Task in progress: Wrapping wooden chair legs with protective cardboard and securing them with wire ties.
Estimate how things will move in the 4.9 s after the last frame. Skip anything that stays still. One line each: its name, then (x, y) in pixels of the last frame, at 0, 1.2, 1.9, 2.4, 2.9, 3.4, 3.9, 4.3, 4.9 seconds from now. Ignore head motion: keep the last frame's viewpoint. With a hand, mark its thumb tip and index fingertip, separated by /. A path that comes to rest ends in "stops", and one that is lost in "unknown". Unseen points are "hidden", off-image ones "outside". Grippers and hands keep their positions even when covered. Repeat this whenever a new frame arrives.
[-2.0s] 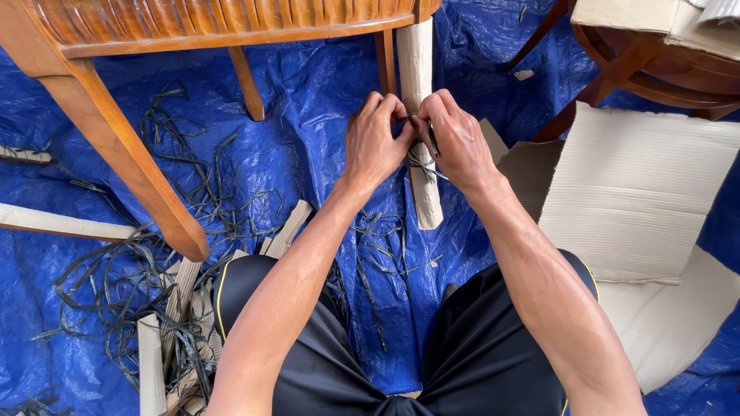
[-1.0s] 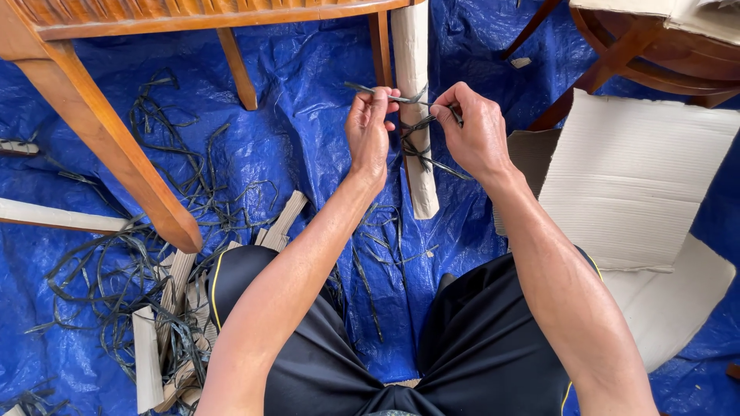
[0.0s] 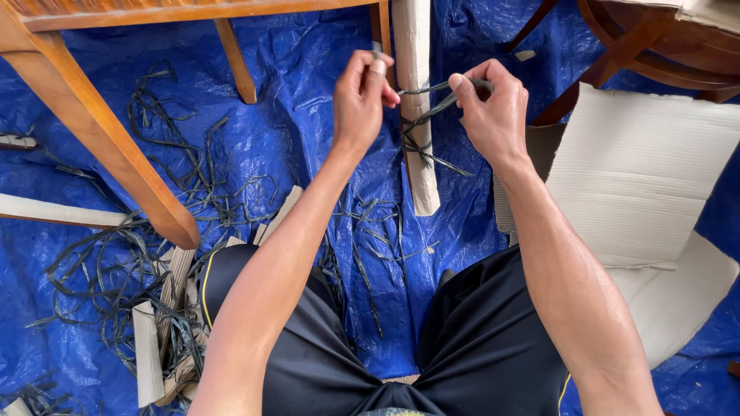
dark plastic tie strip: (419, 91) (417, 87) (403, 95) (406, 99) (416, 93) (425, 94) (417, 87) (416, 92) (431, 105)
left hand: (377, 59)/(388, 70) (407, 86)/(399, 89) (424, 90)/(409, 92) (388, 69)/(397, 67) (411, 93)/(407, 89) (419, 78)/(408, 95) (411, 79)/(415, 86) (395, 73)/(400, 79) (387, 85)/(391, 89)
right hand: (453, 77)/(462, 87) (436, 78)/(434, 88) (413, 88)/(416, 83) (414, 89)/(412, 91) (421, 94)/(420, 84) (422, 93)/(430, 90) (422, 93)/(432, 91) (437, 96)/(447, 101) (457, 95)/(463, 90)

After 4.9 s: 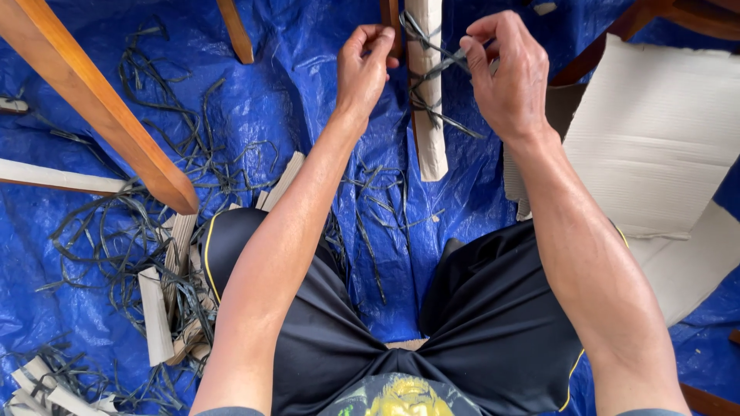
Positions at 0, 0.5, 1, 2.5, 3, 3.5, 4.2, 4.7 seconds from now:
dark plastic tie strip: (367, 244) (367, 244) (367, 244) (459, 11) (463, 4) outside (429, 5) outside
left hand: (390, 32)/(394, 36) (383, 146)/(381, 143) (381, 195)/(374, 181) outside outside (397, 3)/outside (433, 6)/(427, 3) (436, 3)/outside
right hand: (469, 39)/(476, 34) (487, 50)/(492, 50) (505, 68)/(511, 71) (466, 7)/(460, 6) outside (483, 15)/outside outside outside

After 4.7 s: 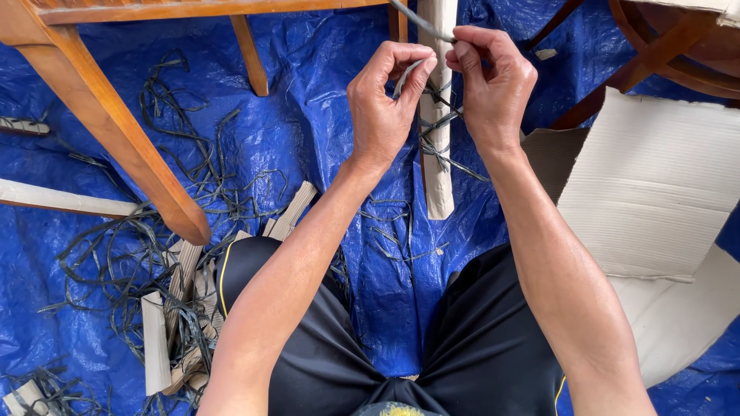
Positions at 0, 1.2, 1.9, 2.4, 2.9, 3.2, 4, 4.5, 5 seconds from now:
dark plastic tie strip: (439, 36) (453, 56) (442, 52) (435, 57) (431, 55) (437, 56) (440, 54) (454, 42) (454, 49)
left hand: (433, 62)/(428, 56) (434, 59)/(430, 52) (426, 48)/(430, 58) (405, 47)/(406, 50) (394, 44)/(398, 48) (387, 37)/(394, 39) (391, 41)/(396, 46) (452, 48)/(449, 42) (437, 57)/(444, 41)
right hand: (461, 39)/(459, 30) (444, 59)/(449, 57) (455, 50)/(463, 50) (460, 62)/(466, 72) (458, 61)/(468, 71) (472, 53)/(480, 67) (459, 42)/(466, 53) (442, 48)/(444, 45) (447, 56)/(447, 48)

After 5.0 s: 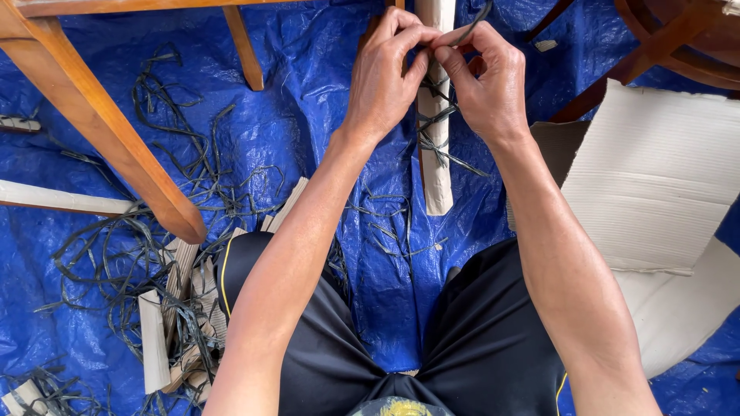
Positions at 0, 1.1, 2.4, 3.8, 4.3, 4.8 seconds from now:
dark plastic tie strip: (446, 42) (432, 52) (464, 72) stops
dark plastic tie strip: (367, 211) (367, 211) (367, 211) (526, 62) (491, 115) (513, 176)
left hand: (429, 51)/(436, 34) (426, 41)/(428, 46) (366, 206)/(356, 199) outside unknown
right hand: (440, 49)/(439, 41) (445, 58)/(448, 59) (513, 107)/(522, 97) (503, 113)/(500, 122) (497, 135)/(498, 145) (480, 172)/(487, 172)

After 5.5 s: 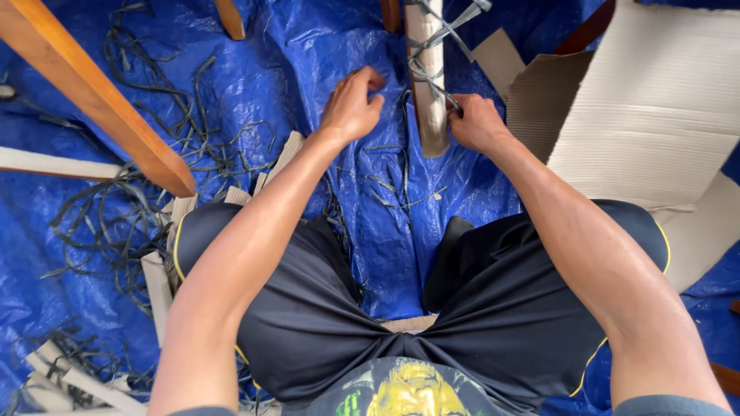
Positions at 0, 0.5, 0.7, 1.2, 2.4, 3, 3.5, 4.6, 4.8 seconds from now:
dark plastic tie strip: (451, 106) (448, 104) (445, 102) (452, 105) (422, 131) (430, 120) (434, 121) (428, 116) (428, 112)
left hand: (381, 95)/(381, 82) (414, 110)/(425, 84) (414, 109)/(421, 101) (397, 94)/(391, 108) (410, 139)/(401, 144) (431, 131)/(419, 135) (429, 118)/(420, 120) (425, 100)/(427, 121) (419, 100)/(425, 112)
right hand: (450, 112)/(445, 105) (451, 107)/(440, 95) (451, 105)/(443, 100) (452, 109)/(461, 130) (428, 125)/(433, 114) (427, 113)/(434, 91) (424, 131)/(419, 117) (431, 115)/(434, 107) (434, 112)/(437, 103)

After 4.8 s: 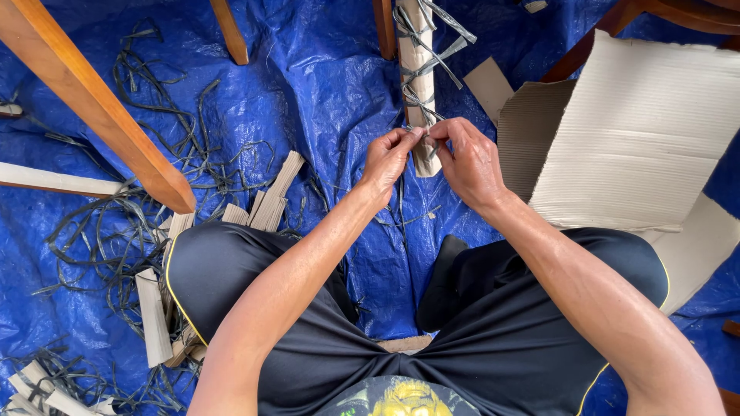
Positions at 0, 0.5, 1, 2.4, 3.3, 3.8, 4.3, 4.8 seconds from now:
left hand: (419, 129)/(425, 140) (398, 122)/(402, 128) (402, 118)/(402, 125) (410, 138)/(406, 134) (418, 121)/(412, 125) (420, 138)/(419, 132) (421, 127)/(418, 138) (420, 128)/(421, 135)
right hand: (434, 143)/(437, 135) (446, 134)/(455, 138) (451, 128)/(461, 131) (432, 129)/(426, 126) (423, 133)/(423, 129) (425, 140)/(428, 136) stops

